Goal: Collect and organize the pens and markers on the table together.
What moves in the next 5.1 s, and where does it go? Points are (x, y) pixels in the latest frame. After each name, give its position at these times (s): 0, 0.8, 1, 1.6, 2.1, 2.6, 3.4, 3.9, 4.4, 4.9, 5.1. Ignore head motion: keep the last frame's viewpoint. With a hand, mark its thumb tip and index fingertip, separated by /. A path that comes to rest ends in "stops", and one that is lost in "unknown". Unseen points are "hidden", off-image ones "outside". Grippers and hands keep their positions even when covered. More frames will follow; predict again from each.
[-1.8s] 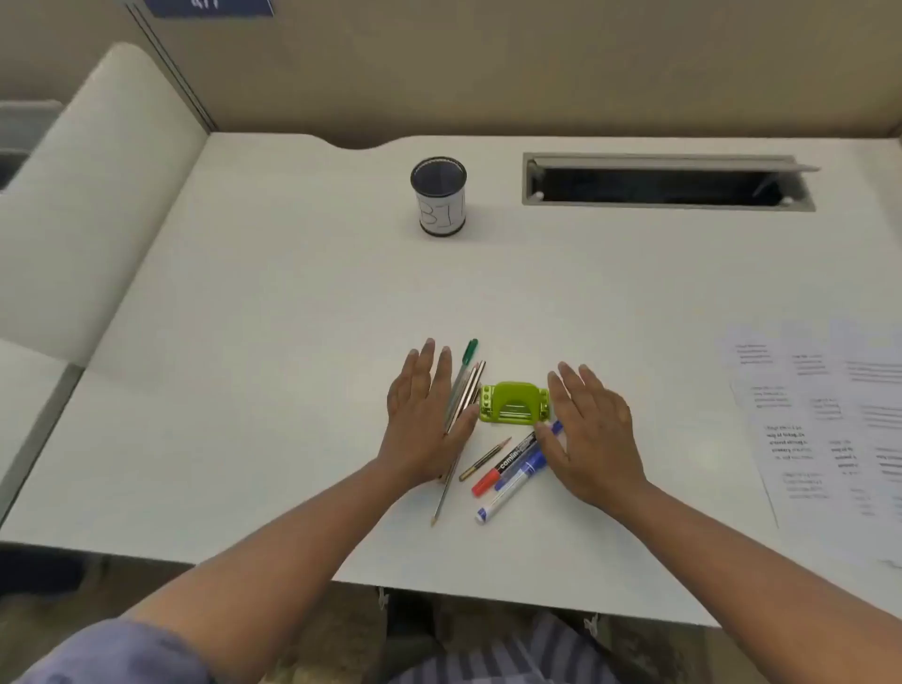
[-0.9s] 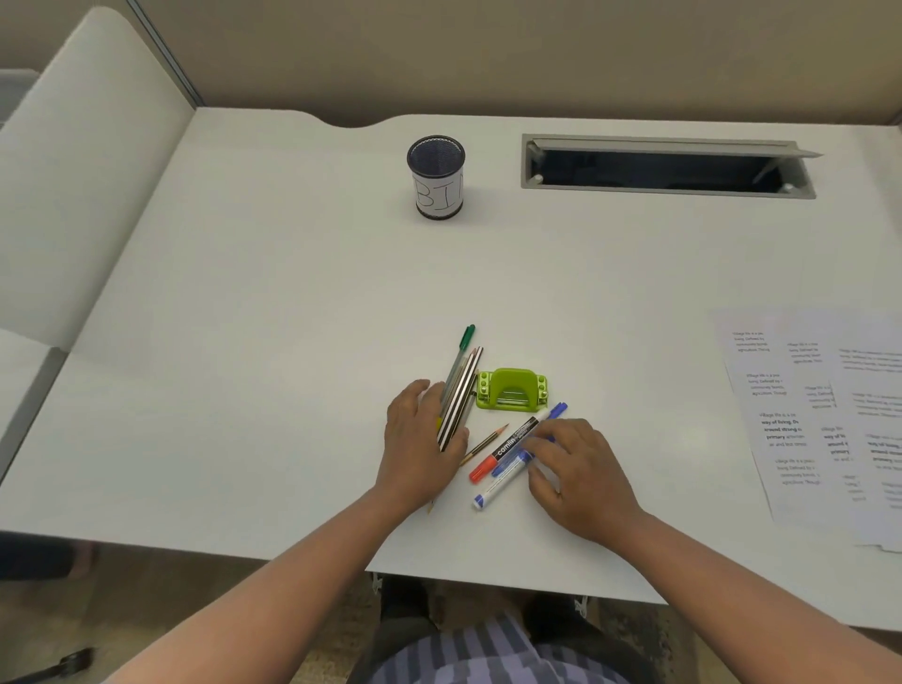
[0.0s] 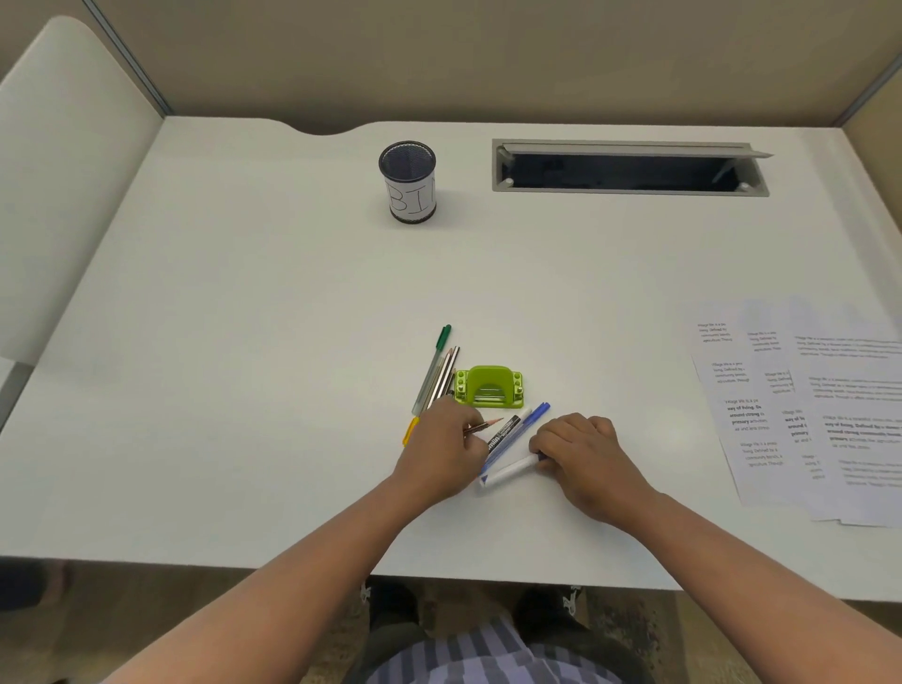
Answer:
bunch of pens, pencils and markers: (486, 437) (501, 446) (500, 445) (496, 430) (502, 433) (514, 432) (524, 441) (523, 436) stops
left hand: (468, 437)/(479, 434) (505, 459)/(489, 458) (505, 464)/(490, 463) (497, 440)/(505, 434) (507, 459)/(526, 434) (483, 431)/(482, 400) (434, 381)/(422, 368) (396, 394)/(397, 390) (410, 394)/(411, 401) (441, 413)/(420, 413) (434, 412)/(421, 414)
right hand: (547, 461)/(542, 458) (545, 460)/(538, 452) (549, 453)/(539, 448) (520, 415)/(532, 380) (489, 428)/(479, 417) (505, 415)/(496, 403) (507, 427)/(504, 425) (509, 418)/(504, 421) stops

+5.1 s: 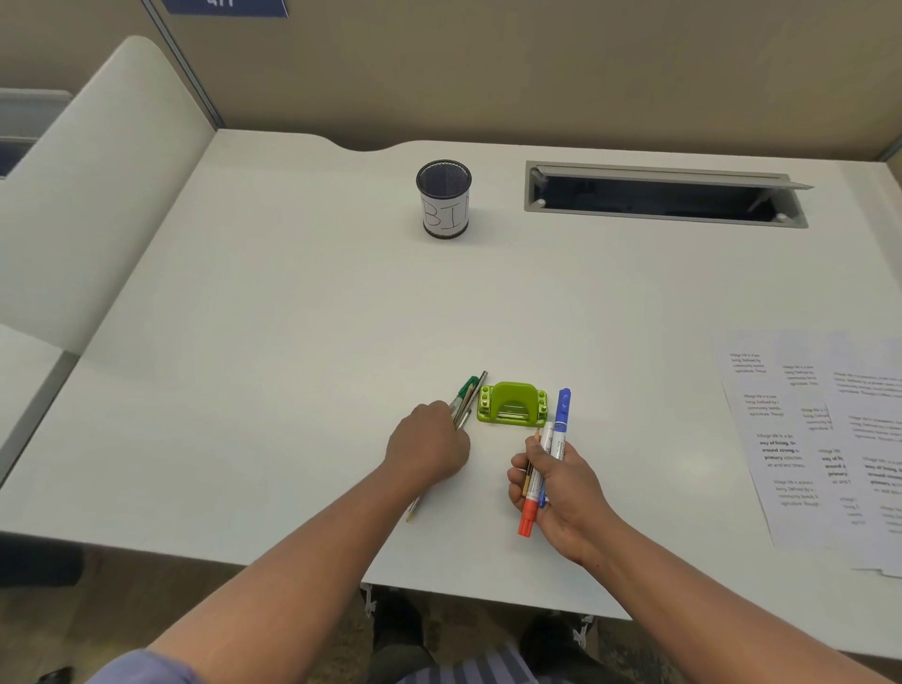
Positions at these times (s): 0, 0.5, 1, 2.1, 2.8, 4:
bunch of pens, pencils and markers: (541, 457) (541, 453) (530, 440) (487, 415) (457, 402) (492, 384)
left hand: (456, 426)/(444, 427) (436, 417)/(432, 424) (454, 399)/(468, 402) (487, 411)/(500, 396) (471, 377)/(481, 388) (543, 390)/(517, 377)
right hand: (528, 439)/(524, 439) (527, 435)/(525, 436) (516, 424)/(513, 426) (482, 410)/(476, 394) (493, 385)/(462, 386) (532, 379)/(486, 370)

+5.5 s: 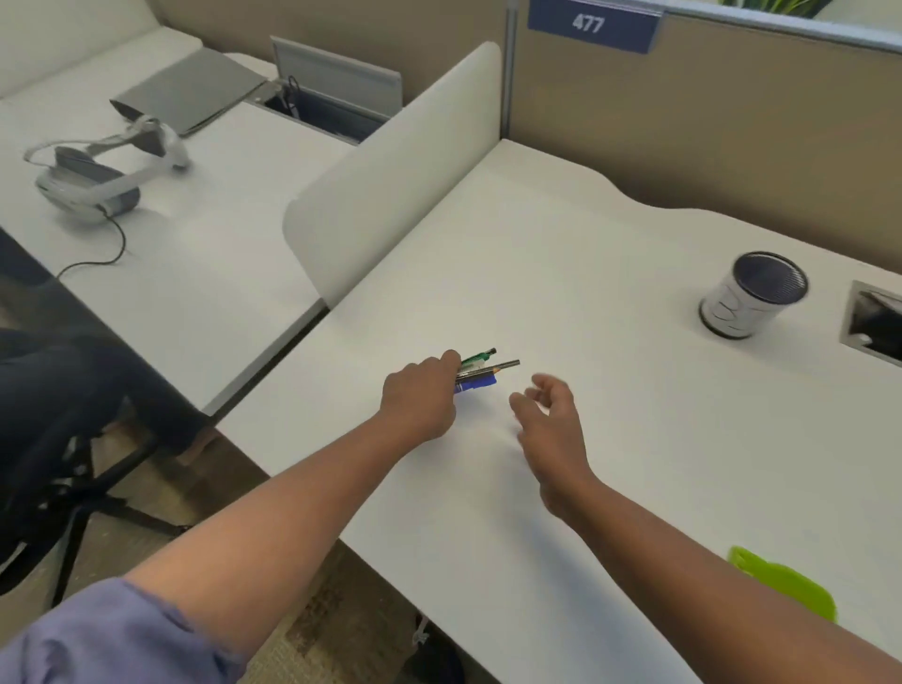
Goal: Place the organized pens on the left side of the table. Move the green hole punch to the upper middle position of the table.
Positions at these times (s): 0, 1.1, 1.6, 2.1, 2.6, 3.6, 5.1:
bunch of pens, pencils and markers: (459, 377) (433, 378) (434, 378) (437, 378) (408, 369) stops
green hole punch: (784, 581) hidden hidden hidden hidden (780, 596) outside
left hand: (434, 392)/(445, 373) (435, 401)/(415, 345) (433, 404)/(416, 340) (437, 408)/(423, 342) (545, 450)/(548, 401) (766, 623)/(780, 571) (887, 419)/(897, 403)
right hand: (516, 398)/(526, 378) (444, 389)/(438, 348) (445, 397)/(447, 342) (449, 402)/(454, 346) (569, 444)/(572, 395) (819, 654)/(824, 596) outside

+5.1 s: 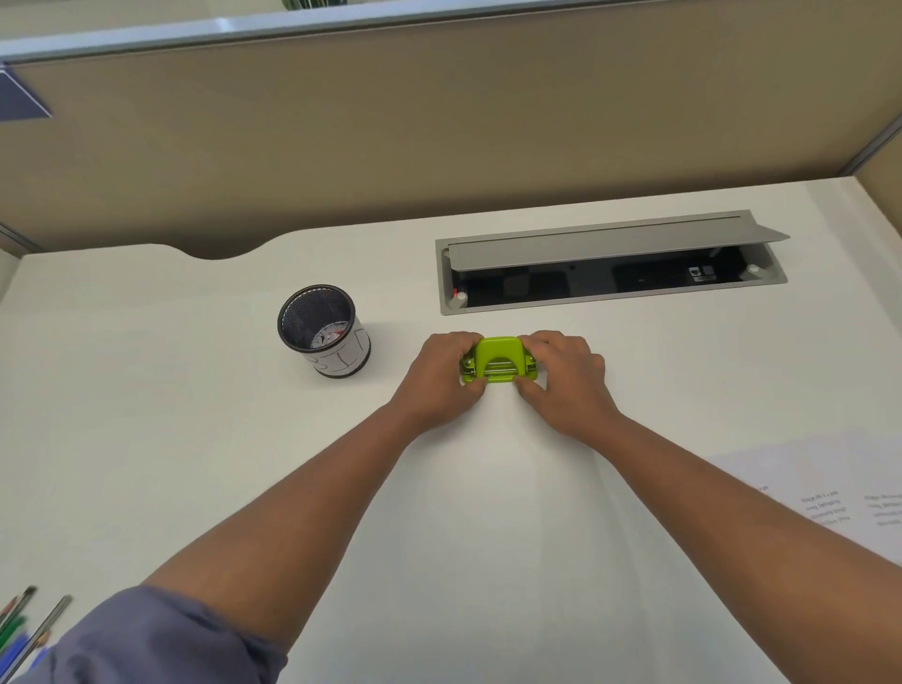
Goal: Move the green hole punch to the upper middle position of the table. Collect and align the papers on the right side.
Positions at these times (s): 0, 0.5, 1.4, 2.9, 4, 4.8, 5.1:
stack of printed papers: (839, 494) (839, 494) (850, 555) (517, 560) (470, 573) (490, 571) (472, 511)
left hand: (484, 379)/(487, 358) (508, 430)/(495, 363) outside/(822, 602) outside/(378, 620) outside/(395, 634) outside/(387, 623) (395, 673)/(340, 577)
right hand: (518, 374)/(522, 339) (543, 420)/(557, 358) outside (603, 656)/(648, 590) outside/(534, 664) (558, 664)/(535, 640) (563, 664)/(544, 636)

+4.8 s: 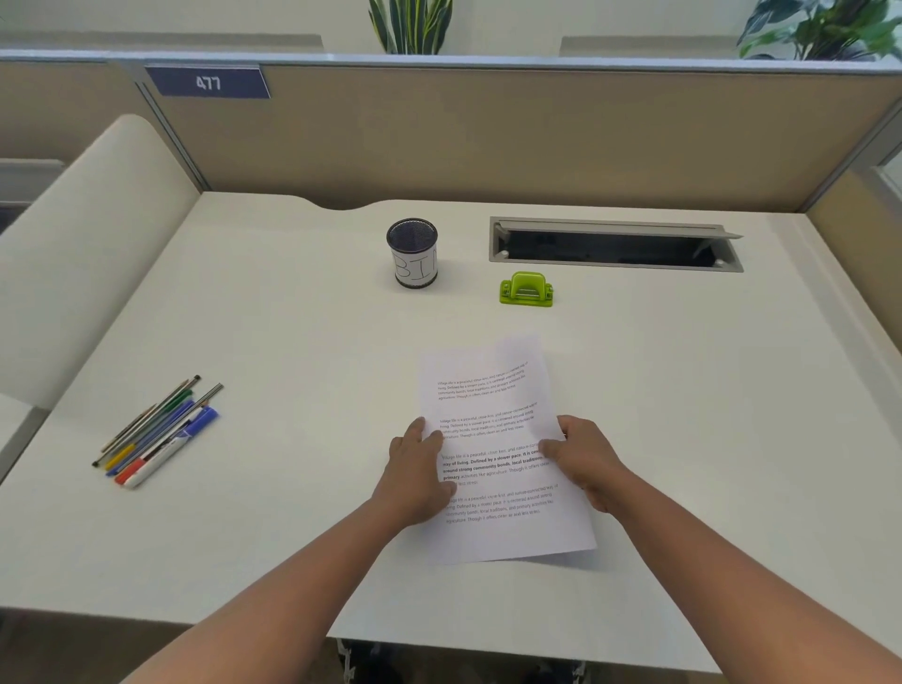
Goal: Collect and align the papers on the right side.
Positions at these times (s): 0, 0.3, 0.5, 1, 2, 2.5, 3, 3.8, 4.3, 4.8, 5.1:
stack of printed papers: (499, 454) (493, 397) (500, 353) (505, 371) (503, 373) (504, 371) (502, 368) (462, 313) (481, 334) (488, 373) (486, 360)
left hand: (457, 475)/(434, 422) (449, 405)/(415, 369) (439, 365)/(438, 343) (437, 365)/(445, 347) (439, 377)/(452, 360) (442, 382)/(455, 364) (443, 384)/(454, 371) (436, 364)/(433, 340) (421, 372)/(413, 353) (396, 370)/(396, 338) (405, 371)/(408, 358)
right hand: (546, 446)/(533, 432) (551, 411)/(541, 397) (561, 387)/(550, 370) (552, 388)/(547, 367) (544, 404)/(529, 386) (545, 408)/(529, 392) (543, 412)/(527, 392) (531, 411)/(535, 380) (559, 390)/(554, 376) (576, 396)/(564, 382) (569, 402)/(559, 389)

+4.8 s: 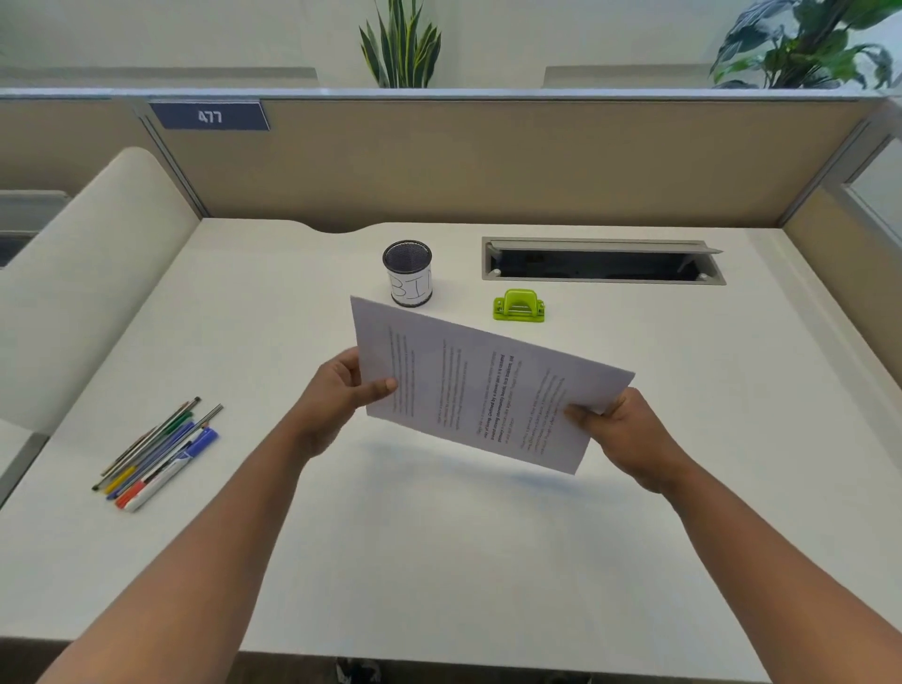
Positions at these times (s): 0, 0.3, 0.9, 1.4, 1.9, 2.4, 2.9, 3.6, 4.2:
stack of printed papers: (483, 386) (482, 374) (486, 392) (488, 395) (485, 348) (505, 353) (484, 364) (480, 371) (460, 338)
left hand: (395, 385)/(394, 355) (403, 387)/(406, 374) (411, 416)/(417, 405) (403, 407)/(409, 396) (418, 407)/(419, 385) (418, 387)/(366, 356) (427, 376)/(438, 366) (422, 389)/(432, 377) (437, 390)/(431, 365)
right hand: (569, 407)/(557, 394) (562, 413)/(553, 400) (555, 435)/(544, 423) (560, 428)/(555, 411) (534, 420)/(535, 398) (540, 392)/(533, 373) (533, 398)/(521, 393) (529, 408)/(520, 391) (523, 414)/(527, 388)

